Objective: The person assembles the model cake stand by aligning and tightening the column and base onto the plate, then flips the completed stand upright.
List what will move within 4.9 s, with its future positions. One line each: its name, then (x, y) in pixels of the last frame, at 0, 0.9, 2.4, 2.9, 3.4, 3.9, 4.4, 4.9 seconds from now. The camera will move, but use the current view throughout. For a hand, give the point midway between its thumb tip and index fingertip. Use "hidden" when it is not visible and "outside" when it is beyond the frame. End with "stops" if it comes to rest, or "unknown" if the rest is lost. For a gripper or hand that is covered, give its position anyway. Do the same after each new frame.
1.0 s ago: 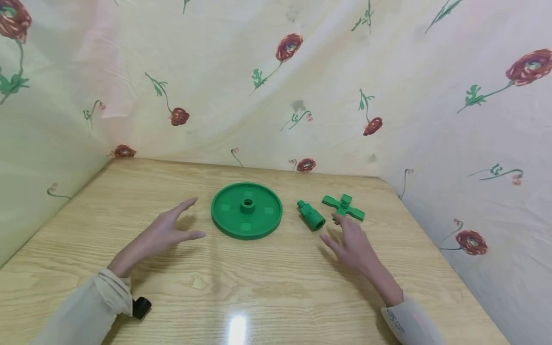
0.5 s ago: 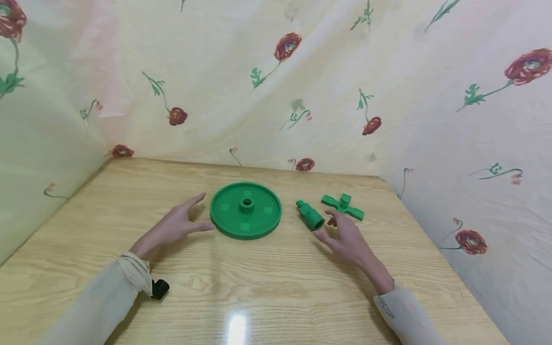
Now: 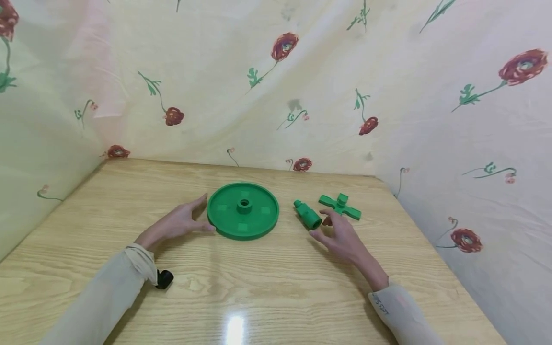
green cylindrical column: (308, 216) (308, 215) (307, 213) (302, 208) (281, 201) (261, 194) (251, 195) (247, 193)
right hand: (324, 221) (323, 223) (325, 218) (320, 209) (298, 199) (275, 190) (267, 188) (259, 183)

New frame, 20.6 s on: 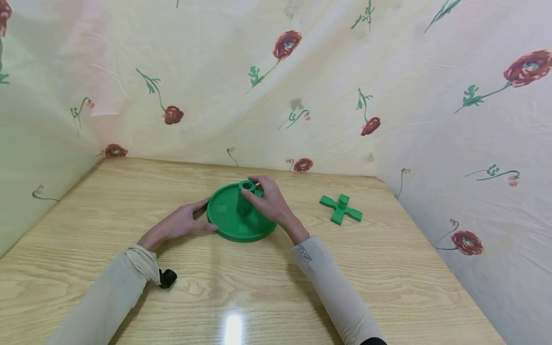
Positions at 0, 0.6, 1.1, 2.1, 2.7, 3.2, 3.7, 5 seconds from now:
right hand: (255, 185) (255, 184) (255, 185) (286, 186) (344, 192) (366, 205) (365, 213) (363, 213)

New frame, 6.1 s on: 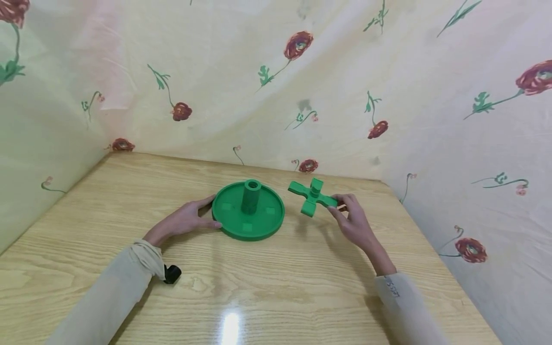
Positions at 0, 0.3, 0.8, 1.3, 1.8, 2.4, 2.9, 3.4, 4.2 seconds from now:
green cross-shaped base: (313, 196) (303, 189) (287, 180) (284, 172) (274, 176) (263, 177) (255, 177) (254, 180) (254, 181)
right hand: (339, 204) (328, 199) (310, 192) (305, 187) (301, 182) (288, 185) (282, 185) (279, 187) (278, 192)

